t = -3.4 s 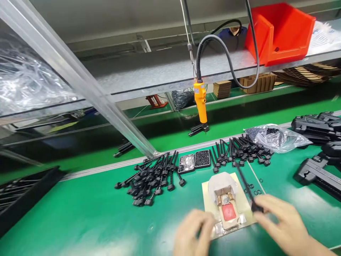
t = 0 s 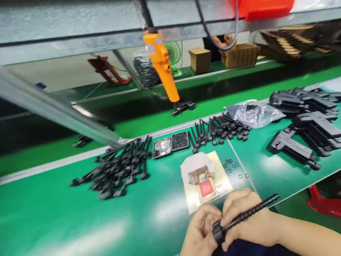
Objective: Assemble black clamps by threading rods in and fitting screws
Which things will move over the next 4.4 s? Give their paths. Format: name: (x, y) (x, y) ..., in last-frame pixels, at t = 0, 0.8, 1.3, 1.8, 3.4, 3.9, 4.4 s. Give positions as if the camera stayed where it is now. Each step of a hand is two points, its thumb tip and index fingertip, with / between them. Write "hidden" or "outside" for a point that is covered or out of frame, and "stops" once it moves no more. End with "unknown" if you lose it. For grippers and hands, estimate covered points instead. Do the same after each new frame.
black threaded rod with knob: (244, 215) (231, 247) (231, 242) (224, 136) hidden hidden hidden
black threaded rod with knob: (145, 166) (145, 166) (145, 166) (145, 166) hidden (228, 208) (232, 213)
left hand: (216, 225)/(217, 218) (222, 230)/(225, 226) (222, 239)/(225, 225) (154, 186)/(154, 180) unknown
right hand: (221, 244)/(220, 227) outside/(222, 223) (229, 225)/(218, 224) (222, 152)/(225, 151) (233, 166)/(235, 167) (243, 190)/(239, 178) (245, 238)/(233, 201)

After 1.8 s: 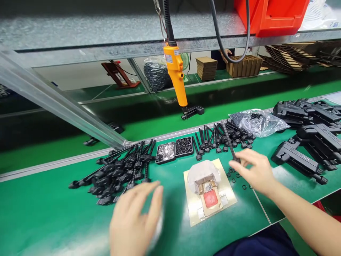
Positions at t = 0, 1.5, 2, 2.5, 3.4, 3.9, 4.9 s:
black threaded rod with knob: (147, 171) hidden (235, 221) (240, 228) (268, 242) outside (227, 215)
right hand: (229, 160)/(231, 159) (239, 176)/(240, 176) (251, 202)/(246, 189) outside/(241, 213) (235, 242)/(232, 240) outside/(223, 228) (233, 232)/(227, 219)

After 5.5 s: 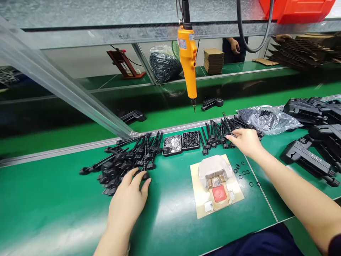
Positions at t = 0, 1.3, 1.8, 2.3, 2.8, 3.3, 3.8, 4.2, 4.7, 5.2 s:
black threaded rod with knob: (145, 164) (239, 224) (249, 231) (252, 244) (246, 243) (271, 235) (273, 228) (275, 229) (278, 229) outside
right hand: (227, 136)/(232, 137) (257, 189)/(256, 186) (271, 211)/(268, 199) (284, 255)/(281, 223) (290, 252)/(282, 214) outside/(249, 252) outside/(246, 235) outside/(251, 243) (241, 254)/(241, 242) (253, 229)/(240, 230)

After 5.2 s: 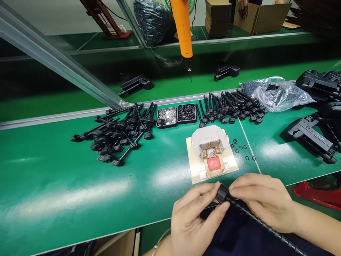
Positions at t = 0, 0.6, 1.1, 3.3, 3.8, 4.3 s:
black threaded rod with knob: (256, 219) (242, 228) (229, 212) hidden hidden hidden
black threaded rod with knob: (150, 123) (150, 123) (150, 123) (228, 188) (238, 194) (243, 202)
left hand: (224, 202)/(225, 189) (226, 216)/(237, 197) (226, 200)/(232, 202) unknown
right hand: (243, 195)/(230, 196) (235, 209)/(227, 203) (232, 196)/(221, 190) (250, 158)/(247, 160) (259, 178)/(258, 162) (268, 230)/(255, 185)

